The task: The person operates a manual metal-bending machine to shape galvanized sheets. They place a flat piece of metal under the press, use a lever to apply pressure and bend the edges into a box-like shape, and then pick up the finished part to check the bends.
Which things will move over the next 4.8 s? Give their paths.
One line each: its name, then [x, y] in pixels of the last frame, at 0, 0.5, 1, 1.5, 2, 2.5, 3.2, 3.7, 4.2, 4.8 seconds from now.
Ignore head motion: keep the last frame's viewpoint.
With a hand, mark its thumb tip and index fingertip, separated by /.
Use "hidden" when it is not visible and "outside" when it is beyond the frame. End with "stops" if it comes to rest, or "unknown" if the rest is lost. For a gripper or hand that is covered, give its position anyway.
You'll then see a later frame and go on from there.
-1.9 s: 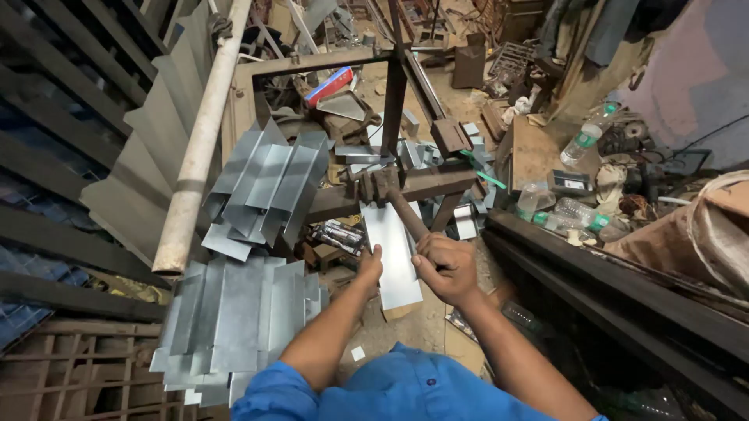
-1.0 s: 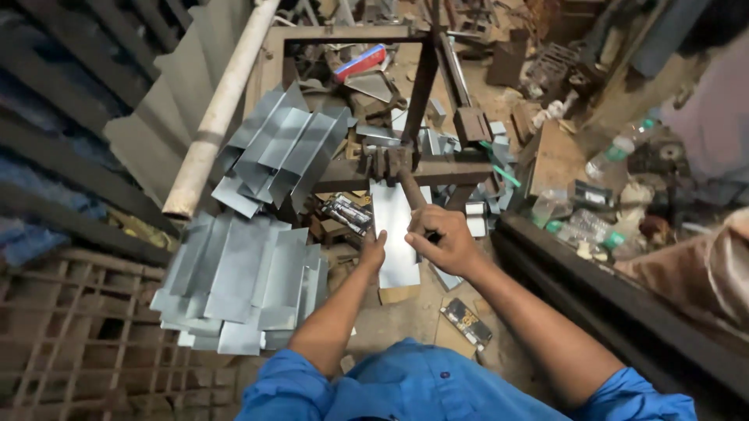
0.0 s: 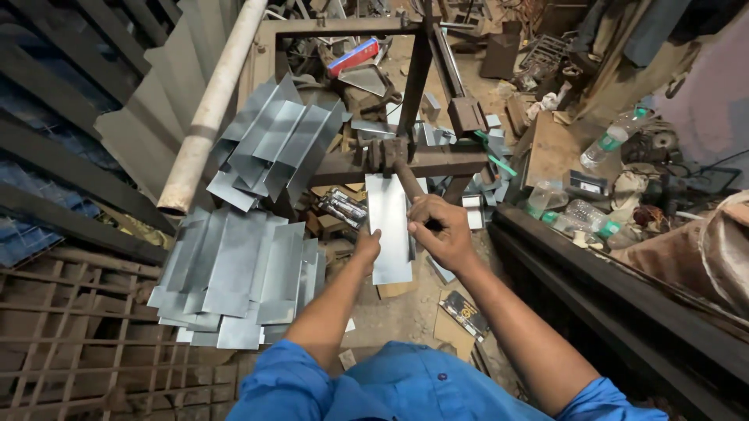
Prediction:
galvanized sheet metal tray piece: [390, 228] [391, 229] [388, 221] [389, 217] [388, 215] stops
rusty pipe lever of the bending press: [413, 191] [410, 163] [405, 81] [404, 71] [404, 57] [404, 55] [400, 56] [400, 54] [397, 45] [394, 41]
left hand: [380, 230]/[374, 219] [380, 238]/[374, 225] [373, 230]/[368, 212] [374, 229]/[366, 211] [373, 231]/[368, 211] [376, 231]/[366, 211] [374, 229]/[364, 209] [372, 225]/[359, 207] [370, 224]/[359, 204] [373, 228]/[361, 210]
right hand: [408, 224]/[418, 228] [405, 179]/[419, 174] [396, 11]/[405, 13] [403, 21]/outside outside outside outside outside outside outside

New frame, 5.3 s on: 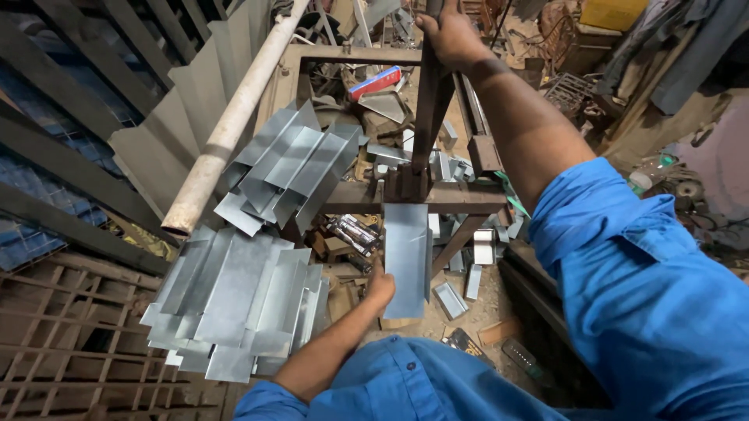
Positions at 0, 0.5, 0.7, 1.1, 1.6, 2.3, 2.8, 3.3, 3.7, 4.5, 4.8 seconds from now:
galvanized sheet metal tray piece: [406, 260] [404, 260] [403, 258] [405, 248] [408, 243] [406, 242] [410, 245] [418, 274] stops
rusty pipe lever of the bending press: [428, 96] [427, 97] [427, 99] [430, 100] [435, 104] [432, 107] [437, 109] [440, 117] [435, 120] [446, 183] [446, 190]
left hand: [388, 273]/[377, 252] [386, 271]/[378, 251] [382, 269]/[378, 249] [386, 254]/[378, 234] [387, 253]/[385, 229] [385, 249]/[376, 228] [387, 252]/[380, 229] [400, 194]/[381, 186] [445, 58]/[452, 62] [464, 177]/[468, 151] [462, 186]/[466, 160]
right hand: [420, 17]/[446, 5] [419, 21]/[438, 28] [419, 23]/[445, 11] [421, 26]/[444, 15] [430, 38]/[460, 20] [427, 40]/[453, 31] [436, 43]/[461, 34] [453, 43]/[442, 55] [454, 68]/[450, 71] [477, 164]/[451, 166] [477, 175]/[449, 176]

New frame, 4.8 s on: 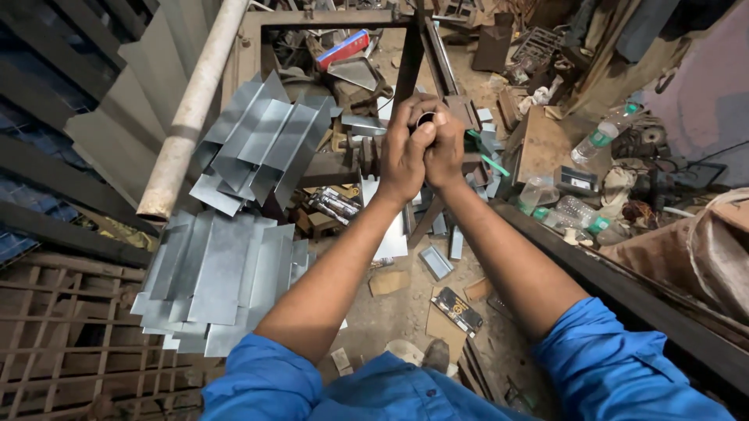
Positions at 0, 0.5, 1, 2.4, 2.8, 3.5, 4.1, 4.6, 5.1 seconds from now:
galvanized sheet metal tray piece: [389, 221] [389, 221] [389, 221] [386, 207] [385, 202] [380, 197] [380, 197] [389, 207] [386, 216]
rusty pipe lever of the bending press: [413, 132] [410, 163] [410, 164] [406, 158] [408, 156] [414, 169] [408, 178] [408, 139] [410, 132]
left hand: [427, 126]/[430, 101] [429, 177]/[429, 143] [434, 180]/[431, 146] [364, 173]/[362, 180] [364, 167]/[356, 171] [437, 154]/[444, 151] [426, 179]/[430, 165] [380, 190]/[360, 194] [370, 205]/[368, 211]
right hand: [442, 114]/[416, 119] [441, 165]/[418, 166] [445, 171]/[422, 171] [429, 160]/[416, 174] [430, 161]/[413, 174] [432, 171]/[417, 177] [423, 188]/[410, 193] [431, 116]/[415, 134] [429, 90]/[415, 113]

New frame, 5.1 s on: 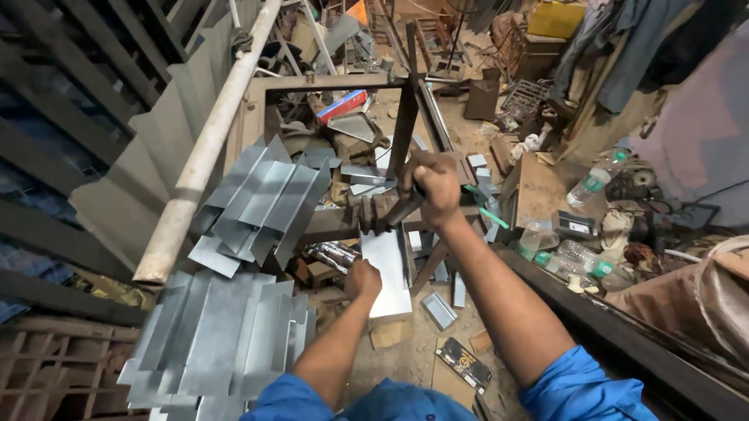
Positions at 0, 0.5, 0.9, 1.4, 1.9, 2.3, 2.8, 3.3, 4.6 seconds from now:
galvanized sheet metal tray piece: [386, 272] [388, 265] [389, 269] [395, 264] [399, 286] [366, 304] [354, 301] [358, 297] [350, 336]
rusty pipe lever of the bending press: [405, 206] [402, 212] [405, 197] [398, 140] [396, 131] [405, 161] [408, 262] [413, 267] [408, 262]
left hand: [369, 261]/[367, 268] [372, 242]/[371, 248] [375, 252]/[380, 253] [384, 251]/[399, 257] [384, 273]/[404, 280] [352, 310]/[338, 263] [343, 329]/[324, 280] [339, 337]/[316, 288] [319, 308]/[322, 315]
right hand: [421, 168]/[409, 186] [421, 195]/[409, 208] [423, 155]/[409, 174] [390, 53]/[396, 59] [382, 69]/[412, 39] [401, 144]/[422, 116] [400, 295]/[413, 277] [399, 312]/[435, 272] [371, 321]/[371, 331]

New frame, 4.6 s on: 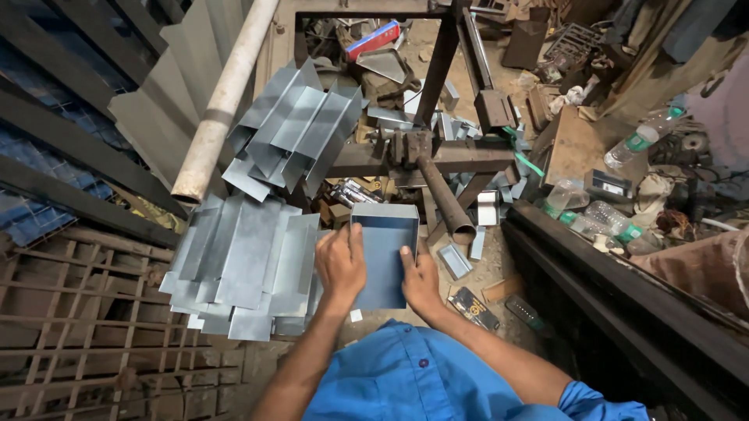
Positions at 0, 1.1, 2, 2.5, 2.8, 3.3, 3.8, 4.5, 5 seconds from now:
galvanized sheet metal tray piece: [383, 257] [390, 248] [384, 247] [403, 276] [390, 261] [414, 244] [411, 234] [416, 222] [414, 213]
rusty pipe lever of the bending press: [442, 195] [442, 195] [442, 195] [442, 195] [442, 195] [442, 195] [454, 184] [446, 61] [440, 51]
left hand: [357, 226]/[358, 235] [371, 247]/[360, 217] [351, 221]/[336, 203] [393, 256]/[399, 235] [372, 250]/[368, 246] [395, 255]/[394, 252] [397, 251]/[390, 240] [402, 239]/[399, 225] [400, 230]/[399, 216]
right hand: [403, 248]/[400, 259] [418, 244]/[413, 228] [409, 246]/[408, 229] [413, 263]/[402, 240] [422, 255]/[435, 217] [430, 258]/[425, 242] [462, 214]/[461, 178] outside outside

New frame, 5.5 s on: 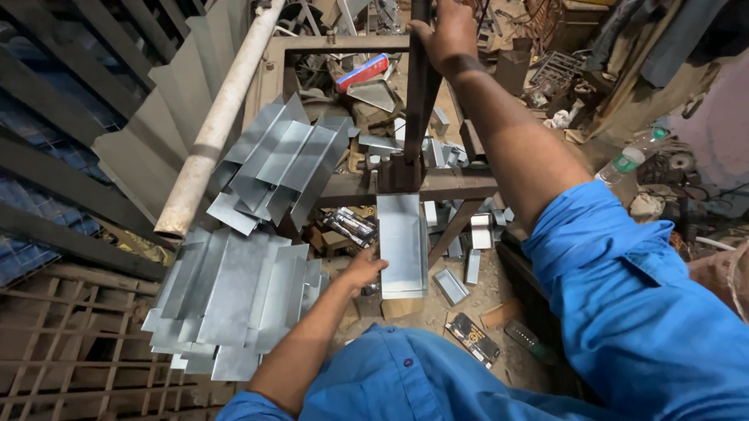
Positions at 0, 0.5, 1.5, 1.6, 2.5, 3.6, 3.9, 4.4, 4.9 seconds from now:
galvanized sheet metal tray piece: [401, 246] [403, 243] [403, 230] stops
left hand: [386, 264]/[385, 247] [390, 256]/[386, 244] [389, 238]/[376, 220] [390, 238]/[377, 220] [389, 238]/[376, 220] [387, 214]/[376, 208] [385, 210]/[383, 215] [385, 210]/[384, 220] [388, 214]/[380, 215]
right hand: [410, 24]/[434, 3] [412, 24]/[434, 9] [416, 33]/[442, 14] [416, 33]/[444, 10] [418, 36]/[445, 16] [439, 38]/[441, 49] [420, 22]/[415, 37] [414, 20]/[414, 35] [426, 17]/[422, 40]

